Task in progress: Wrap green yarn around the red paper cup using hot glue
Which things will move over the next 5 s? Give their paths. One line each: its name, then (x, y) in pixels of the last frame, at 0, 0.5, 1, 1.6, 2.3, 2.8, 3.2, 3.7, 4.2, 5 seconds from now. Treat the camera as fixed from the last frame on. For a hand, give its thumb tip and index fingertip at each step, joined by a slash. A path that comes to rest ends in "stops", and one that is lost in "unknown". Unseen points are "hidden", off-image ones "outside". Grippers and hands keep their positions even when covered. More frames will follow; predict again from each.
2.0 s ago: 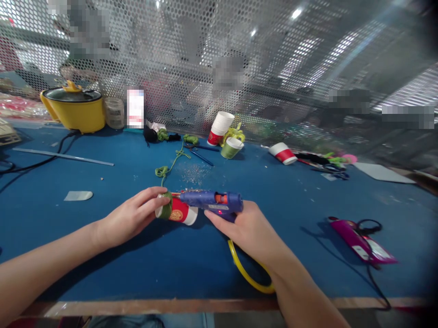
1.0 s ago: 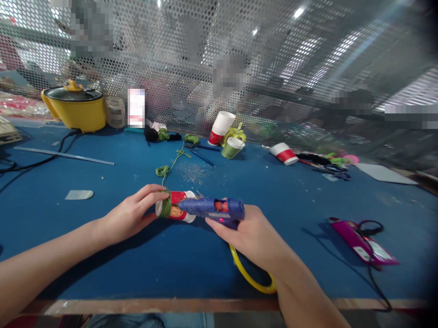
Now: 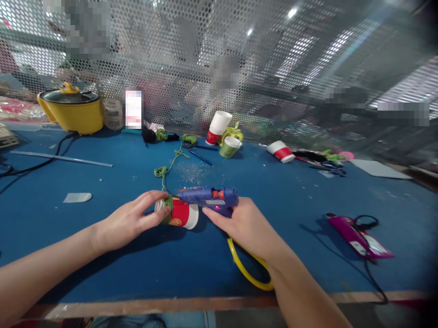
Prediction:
red and white paper cup with green yarn band: (178, 213) (177, 209) (177, 207) (179, 211) (180, 214) (179, 209) (179, 211) (181, 216) (183, 221) (182, 223)
blue hot glue gun: (209, 198) (216, 179) (219, 173) (228, 182) stops
green yarn strand: (162, 172) (162, 172) (162, 172) (163, 174) (164, 178) stops
left hand: (150, 212)/(172, 210) (150, 209)/(169, 208) (151, 208)/(168, 205) (153, 211)/(172, 208) (152, 211)/(172, 207) (158, 213)/(171, 201) (166, 218)/(169, 201) (167, 224)/(171, 201) (167, 229)/(174, 207) (165, 225)/(175, 213)
right hand: (205, 207)/(203, 209) (211, 188)/(214, 192) (218, 175)/(224, 182) (153, 196)/(163, 200) (163, 189)/(166, 192) (174, 183)/(170, 180) (175, 182)/(172, 178) (176, 181)/(172, 177) (174, 187)/(168, 186) (174, 193)/(167, 194)

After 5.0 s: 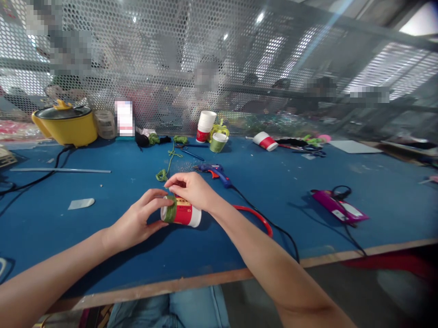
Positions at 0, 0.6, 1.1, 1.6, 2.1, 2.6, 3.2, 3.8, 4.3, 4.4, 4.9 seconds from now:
red and white paper cup with green yarn band: (181, 212) (182, 215) (183, 217) (178, 209) (177, 208) (173, 202) (173, 202) (171, 201) (173, 202) stops
blue hot glue gun: (216, 171) (216, 171) (216, 171) (211, 170) (211, 164) (206, 179) (201, 188) (201, 192) (202, 189) stops
left hand: (166, 217)/(174, 204) (167, 218)/(177, 202) (165, 222)/(178, 199) (158, 213)/(172, 197) (155, 207)/(169, 197) (161, 209)/(168, 190) (155, 204)/(168, 188) (156, 203)/(167, 187) (156, 203)/(167, 190) (157, 204)/(168, 192) (158, 205)/(168, 197)
right hand: (171, 188)/(165, 190) (170, 191)/(164, 191) (162, 189)/(157, 188) (215, 166)/(215, 166) (215, 175)/(216, 168) (201, 190)/(201, 193) (200, 197)/(199, 200) (199, 201)/(200, 203) (201, 199)/(200, 203) stops

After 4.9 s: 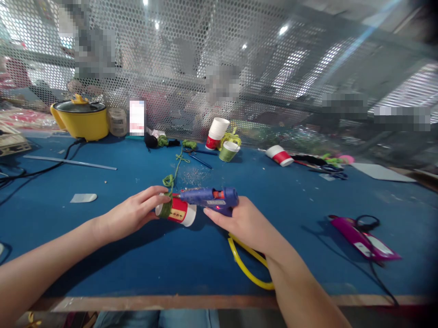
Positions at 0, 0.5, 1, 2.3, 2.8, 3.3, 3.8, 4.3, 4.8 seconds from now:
red and white paper cup with green yarn band: (177, 210) (177, 210) (174, 208) (176, 206) (177, 210) (180, 211) (180, 213) (181, 217) (183, 219)
blue hot glue gun: (209, 198) (207, 197) (206, 205) (219, 171) (221, 176) (226, 183) stops
green yarn strand: (169, 181) (169, 181) (169, 181) (169, 181) (169, 181) (174, 185) (183, 182) (183, 183) (177, 186)
left hand: (159, 209)/(171, 202) (159, 210)/(171, 204) (157, 208)/(168, 197) (157, 208)/(168, 200) (159, 211)/(170, 203) (160, 212)/(173, 206) (161, 217)/(172, 206) (161, 218)/(173, 209) (167, 227)/(173, 214)
right hand: (205, 208)/(203, 209) (206, 208)/(203, 210) (204, 215)/(206, 219) (215, 178)/(221, 187) (203, 174)/(211, 185) (173, 180)/(174, 186) (182, 174)/(185, 180) (181, 176)/(183, 183) (174, 185)/(178, 194)

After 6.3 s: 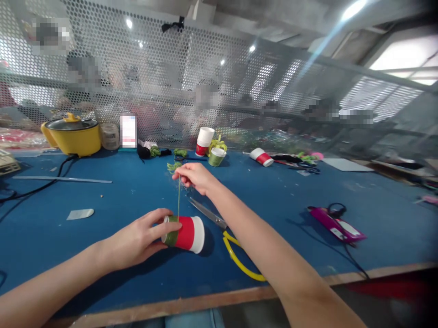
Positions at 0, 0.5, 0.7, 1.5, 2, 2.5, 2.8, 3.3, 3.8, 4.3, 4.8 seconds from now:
red and white paper cup with green yarn band: (184, 233) (189, 241) (188, 236) (182, 230) (181, 231) (179, 225) (177, 223) stops
blue hot glue gun: (214, 187) (214, 187) (214, 187) (211, 183) (209, 176) (210, 181) (212, 184) (204, 204) stops
left hand: (161, 239)/(181, 226) (168, 248)/(187, 234) (167, 244)/(185, 230) (160, 236)/(178, 222) (163, 241)/(176, 230) (160, 236)/(174, 215) (159, 233)/(170, 216) (157, 226)/(168, 212) (157, 224)/(168, 212) (155, 219)/(168, 215) (155, 218)/(169, 215)
right hand: (176, 171)/(176, 176) (168, 142)/(168, 145) (166, 149)/(170, 150) (217, 192)/(216, 189) (209, 193)/(210, 190) (207, 196)/(211, 200) (209, 200)/(202, 202) (200, 214)/(197, 211) (198, 220)/(201, 221) (199, 218)/(201, 220) (199, 217)/(198, 215)

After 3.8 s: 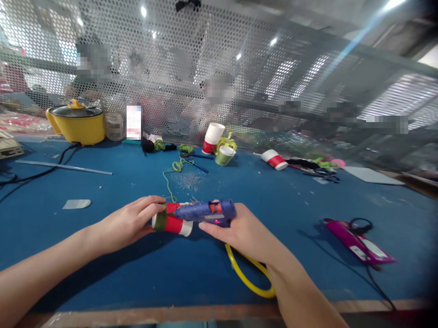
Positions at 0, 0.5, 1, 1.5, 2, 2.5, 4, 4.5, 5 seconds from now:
blue hot glue gun: (207, 212) (207, 211) (207, 209) (207, 205) (208, 205) (210, 208) (209, 214) (208, 205) (220, 184)
left hand: (154, 222)/(167, 211) (152, 216)/(167, 213) (152, 216)/(168, 214) (152, 217)/(169, 217) stops
right hand: (199, 222)/(202, 224) (200, 220)/(203, 222) (200, 219)/(199, 217) (199, 216)/(196, 212) (200, 216)/(195, 211) (202, 218)/(197, 212) (203, 225)/(204, 226) (199, 215)/(194, 211) (212, 195)/(218, 202)

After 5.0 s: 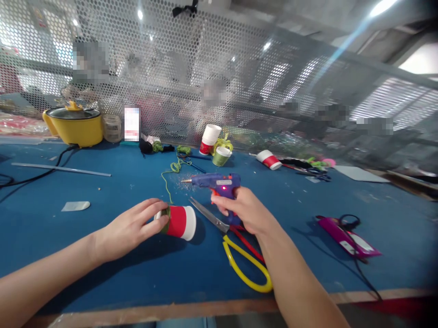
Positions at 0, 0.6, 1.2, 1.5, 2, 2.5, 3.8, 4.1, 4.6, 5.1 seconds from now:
red and white paper cup with green yarn band: (176, 221) (177, 223) (180, 227) (181, 227) (181, 227) (181, 229) (180, 226) (180, 229) (178, 223) (177, 226)
left hand: (155, 220)/(167, 219) (154, 221)/(168, 218) (157, 226)/(172, 225) (154, 226)/(174, 228) (152, 228)/(174, 228) (153, 229)/(175, 229) (151, 226)/(173, 226) (153, 228)/(172, 227) (159, 230)/(170, 215) (165, 238)/(170, 211)
right hand: (209, 195)/(216, 202) (222, 184)/(225, 191) (161, 195)/(173, 218) (169, 198)/(170, 204) (165, 204)/(173, 207) (167, 206)/(171, 209) (171, 200)/(177, 206) (169, 210)/(173, 212) (174, 194)/(175, 191) (174, 194)/(174, 190)

